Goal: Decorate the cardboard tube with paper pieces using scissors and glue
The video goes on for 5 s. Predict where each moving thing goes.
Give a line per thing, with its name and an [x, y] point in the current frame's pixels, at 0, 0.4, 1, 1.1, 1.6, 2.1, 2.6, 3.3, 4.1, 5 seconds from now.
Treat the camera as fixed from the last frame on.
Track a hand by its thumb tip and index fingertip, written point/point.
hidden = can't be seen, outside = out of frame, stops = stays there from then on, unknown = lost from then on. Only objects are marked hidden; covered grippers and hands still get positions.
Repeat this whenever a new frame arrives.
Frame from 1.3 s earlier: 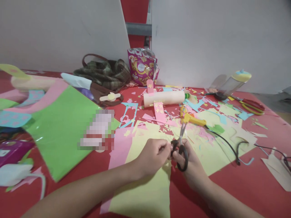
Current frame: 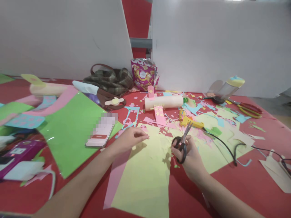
black-handled scissors: [182, 142] [177, 146] [174, 147] [174, 147] [173, 149] [166, 153] [163, 149] [158, 151] stops
yellow hot glue gun: [188, 122] [188, 122] [188, 122] [188, 122] [188, 122] [188, 122] [188, 122] [188, 122] [190, 111] [184, 114]
left hand: [149, 136]/[148, 141] [166, 164]/[167, 169] [165, 154]/[164, 161] [165, 155]/[164, 161] [141, 133]/[134, 139] [142, 133]/[143, 130] [142, 131]/[142, 132] [145, 132]/[146, 133] [161, 115]/[159, 116] [156, 139]/[156, 142]
right hand: [172, 148]/[181, 144] [168, 151]/[177, 147] [164, 155]/[174, 150] [164, 155]/[174, 150] [166, 154]/[174, 149] [168, 160]/[169, 153] [171, 155]/[167, 148] [191, 125]/[190, 118] [197, 119]/[190, 114] unknown

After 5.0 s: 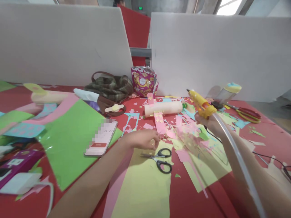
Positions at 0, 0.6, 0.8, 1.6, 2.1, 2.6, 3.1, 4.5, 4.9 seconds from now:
yellow hot glue gun: [184, 121] [180, 123] [177, 125] [172, 127] [172, 127] [180, 121] stops
left hand: [155, 147]/[156, 151] [156, 130]/[155, 131] [158, 125]/[157, 128] [157, 125]/[155, 126] [157, 124]/[155, 126] [157, 125]/[157, 126] [158, 126]/[159, 126] [158, 129]/[156, 128] [158, 129]/[157, 129]

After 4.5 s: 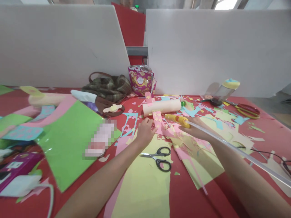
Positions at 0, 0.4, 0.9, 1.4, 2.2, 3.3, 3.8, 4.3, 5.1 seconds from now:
left hand: [156, 128]/[155, 127] [157, 127]/[156, 127] [156, 127]/[156, 127] [157, 127]/[156, 127] [160, 129]/[160, 130] [160, 130]/[161, 133] [155, 123]/[155, 125] [157, 123]/[156, 126] unknown
right hand: [181, 126]/[185, 128] [181, 126]/[185, 128] [181, 126]/[184, 127] [182, 126]/[183, 126] [184, 126]/[183, 123] stops

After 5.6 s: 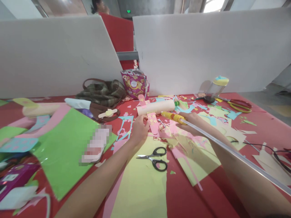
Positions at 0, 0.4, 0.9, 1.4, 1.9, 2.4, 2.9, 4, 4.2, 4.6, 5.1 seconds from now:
yellow hot glue gun: [175, 118] [174, 118] [174, 121] [169, 124] [168, 125] [169, 125] [171, 124] stops
left hand: [148, 122]/[148, 120] [151, 124]/[147, 120] [151, 124]/[147, 119] [150, 129]/[149, 124] [151, 129]/[150, 125] [151, 129]/[150, 126] [150, 127]/[148, 123] [122, 145]/[124, 146] [124, 143]/[125, 145] [129, 132]/[129, 132] [129, 132]/[129, 133]
right hand: [178, 125]/[177, 122] [178, 125]/[177, 122] [177, 127]/[177, 126] [173, 131]/[172, 131] [172, 133]/[170, 132] [172, 133]/[171, 132] [175, 130]/[174, 131] [176, 128]/[180, 128] [176, 128]/[180, 128] [177, 129]/[179, 129] [177, 130]/[180, 130]

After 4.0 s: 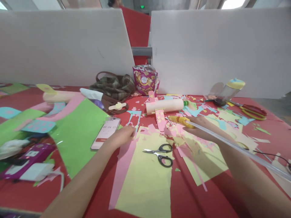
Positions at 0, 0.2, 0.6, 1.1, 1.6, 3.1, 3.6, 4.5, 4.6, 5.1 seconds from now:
left hand: [130, 137]/[132, 139] [131, 136]/[133, 138] [137, 126]/[136, 126] [137, 127]/[136, 127] [137, 126]/[137, 127] [162, 126]/[163, 127] [163, 123]/[164, 125] [162, 120]/[163, 120] [160, 121]/[163, 121] [158, 128]/[163, 127]

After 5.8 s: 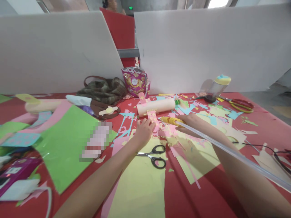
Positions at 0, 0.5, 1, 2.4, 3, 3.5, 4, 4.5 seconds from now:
yellow hot glue gun: [173, 121] [173, 121] [167, 126] [168, 126] [170, 125] [171, 124] [174, 123] [174, 123]
left hand: [151, 129]/[156, 126] [147, 129]/[153, 123] [134, 129]/[138, 125] [120, 133]/[125, 133] [119, 141]/[124, 143] [125, 138]/[124, 140] [148, 129]/[146, 131] [152, 128]/[150, 129]
right hand: [178, 126]/[180, 127] [177, 127]/[178, 126] [170, 132]/[169, 132] [170, 132]/[170, 132] [170, 131]/[174, 133] [172, 131]/[177, 133] [176, 129]/[177, 129] [176, 128]/[179, 128]

